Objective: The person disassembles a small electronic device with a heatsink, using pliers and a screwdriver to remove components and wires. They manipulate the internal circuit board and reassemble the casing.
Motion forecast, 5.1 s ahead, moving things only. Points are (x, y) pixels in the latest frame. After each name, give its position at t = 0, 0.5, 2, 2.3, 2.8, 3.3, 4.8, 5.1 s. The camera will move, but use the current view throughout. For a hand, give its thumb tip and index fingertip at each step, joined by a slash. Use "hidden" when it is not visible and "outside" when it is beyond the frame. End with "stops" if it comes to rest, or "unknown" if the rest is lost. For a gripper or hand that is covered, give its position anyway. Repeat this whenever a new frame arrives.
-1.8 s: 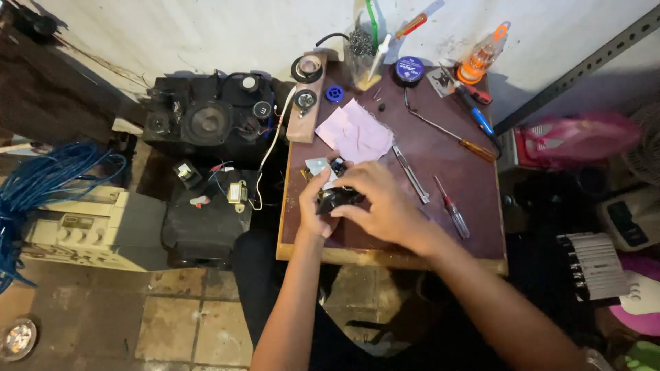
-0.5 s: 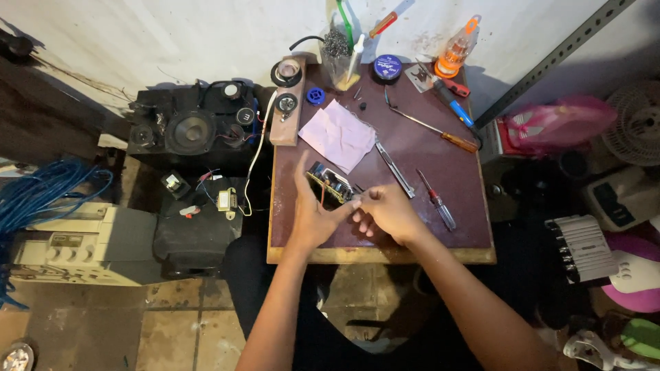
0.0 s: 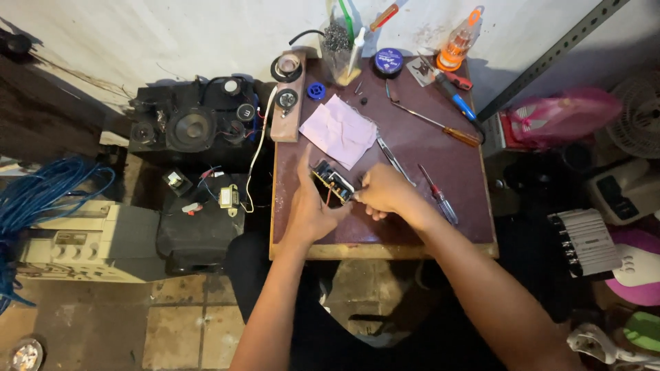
circuit board with heatsink and black panel: (332, 183) (334, 180) (329, 151) (344, 149) (356, 162) (357, 169) (311, 154) (326, 158)
black-handled needle-nose pliers: hidden hidden (412, 193) (419, 199) (392, 208) (372, 213) (387, 213) (396, 214)
left hand: (349, 210)/(306, 146) (350, 205)/(310, 139) (292, 138)/(321, 134) (305, 137)/(332, 135) (322, 150)/(375, 136) (330, 151)/(374, 147) (337, 155)/(323, 138) (319, 169)/(294, 109)
right hand: (356, 201)/(363, 195) (358, 195)/(364, 191) (415, 191)/(405, 183) (434, 196)/(407, 192) (400, 203)/(383, 202) (375, 208)/(360, 206) (393, 206)/(383, 216) (387, 214)/(381, 208)

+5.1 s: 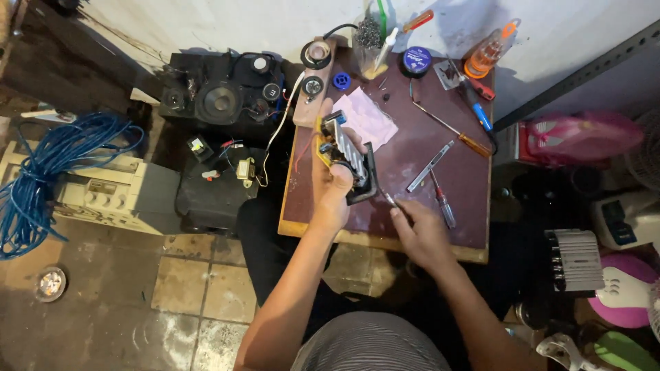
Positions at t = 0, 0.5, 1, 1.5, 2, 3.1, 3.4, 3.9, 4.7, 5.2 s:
circuit board with heatsink and black panel: (345, 157) (349, 164) (343, 169) (348, 176) (349, 180) (356, 177) (363, 184) (361, 178) (353, 170) (353, 170)
black-handled needle-nose pliers: (400, 210) (400, 216) (423, 220) (410, 231) (413, 230) (420, 218) (418, 217) (403, 210) (392, 206) (393, 207)
left hand: (338, 168)/(322, 107) (342, 173)/(332, 109) (310, 166)/(355, 131) (312, 177)/(367, 121) (304, 176)/(375, 125) (325, 171)/(381, 127) (340, 181)/(392, 133) (340, 181)/(379, 125) (322, 169)/(360, 122) (325, 169)/(359, 123)
right hand: (392, 210)/(387, 203) (385, 219)/(383, 204) (414, 228)/(413, 203) (417, 236)/(402, 213) (418, 235)/(404, 211) (417, 228)/(420, 202) (419, 228)/(418, 199) (404, 221)/(407, 198) (391, 210)/(395, 197) (390, 208)/(395, 199)

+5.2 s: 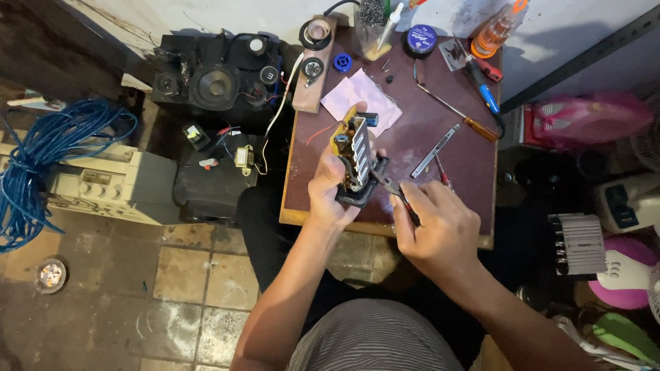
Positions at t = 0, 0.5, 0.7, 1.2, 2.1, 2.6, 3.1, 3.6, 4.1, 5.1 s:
circuit board with heatsink and black panel: (357, 156) (357, 153) (357, 154) (356, 153) (356, 150) (353, 161) (353, 179) (358, 194) (351, 201) (354, 189)
black-handled needle-nose pliers: (398, 194) (398, 192) (399, 192) (398, 191) (403, 191) (441, 221) (449, 192) (437, 193) (437, 216) (417, 246)
left hand: (328, 155)/(363, 106) (332, 149)/(361, 116) (330, 146)/(359, 122) (327, 142)/(354, 126) (331, 135)/(364, 116) (301, 150)/(383, 108) (300, 170)/(389, 128) (307, 209)/(400, 146) (291, 202)/(373, 152) (307, 162)/(352, 182)
right hand: (395, 195)/(400, 186) (395, 191)/(401, 185) (393, 192)/(401, 185) (393, 191)/(400, 183) (397, 194)/(405, 181) (433, 228)/(422, 215) (419, 212)/(426, 202) (399, 209)/(413, 197) (394, 228)/(411, 223) (373, 243)/(393, 242)

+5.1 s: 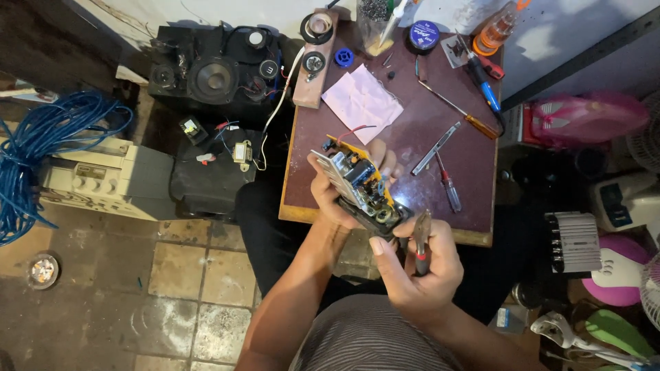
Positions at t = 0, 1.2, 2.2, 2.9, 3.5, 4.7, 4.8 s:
circuit board with heatsink and black panel: (359, 185) (381, 177) (383, 196) (391, 185) (406, 175) (384, 174) (383, 174)
black-handled needle-nose pliers: (422, 244) (406, 240) (430, 224) (440, 206) (411, 212) (427, 211) (427, 213)
left hand: (311, 158)/(356, 179) (396, 230)/(383, 124) (413, 255)/(351, 132) (433, 237)/(357, 120) (374, 154)/(379, 130) (375, 150)/(399, 164) (376, 150)/(405, 160)
right hand: (377, 241)/(398, 240) (378, 230)/(388, 230) (387, 244)/(414, 224) (419, 233)/(422, 185) (459, 179)/(404, 178) (421, 214)/(416, 198) (421, 215)/(416, 200)

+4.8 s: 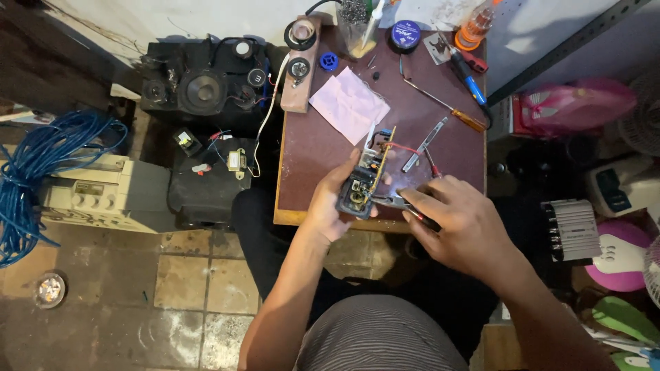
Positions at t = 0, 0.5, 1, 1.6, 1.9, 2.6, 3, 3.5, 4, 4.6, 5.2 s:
circuit board with heatsink and black panel: (368, 172) (371, 176) (356, 170) (351, 167) (354, 164) (360, 167) (355, 161) (368, 167) (343, 156) (323, 132) (336, 136)
black-handled needle-nose pliers: (408, 207) (405, 209) (389, 199) (395, 196) (410, 191) (375, 196) (361, 199) stops
left hand: (359, 149)/(389, 157) (361, 151)/(378, 167) (352, 154)/(368, 167) (329, 147)/(360, 158) (299, 143)/(330, 130) (298, 168)/(329, 130) (304, 156)/(315, 129) (320, 164)/(321, 142) (314, 145)/(318, 132) (303, 122)/(302, 110) (316, 121)/(319, 109)
right hand: (407, 211)/(402, 197) (406, 212)/(399, 194) (391, 202)/(387, 192) (398, 200)/(395, 188) (405, 195)/(403, 184) (356, 204)/(369, 208) (411, 176)/(409, 141) (407, 168)/(399, 154) (401, 159)/(398, 147) (433, 180)/(440, 173) (454, 122)/(459, 109)

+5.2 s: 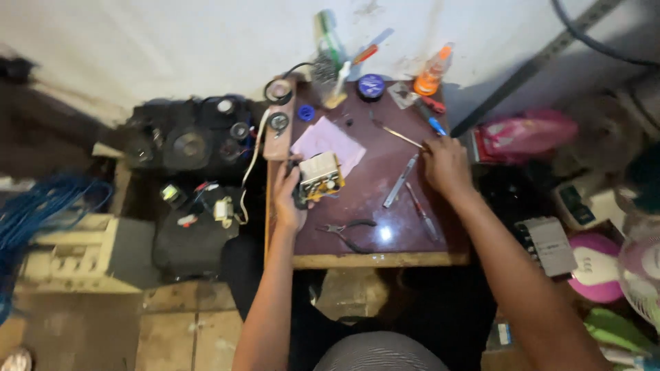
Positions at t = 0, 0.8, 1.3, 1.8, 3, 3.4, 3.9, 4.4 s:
circuit board with heatsink and black panel: (317, 178) (319, 184) (325, 188) (326, 189) (321, 187) stops
long screwdriver with amber handle: (415, 143) (402, 183) (360, 206) (357, 206) (343, 200) (352, 201) (352, 197) (360, 194)
left hand: (297, 167)/(299, 156) (299, 171)/(306, 159) stops
right hand: (423, 156)/(426, 144) (417, 189)/(411, 178) (374, 207)/(363, 199) (371, 205)/(359, 196) (367, 210)/(357, 201) (365, 204)/(361, 199) (365, 199)/(388, 199) (358, 201)/(379, 193)

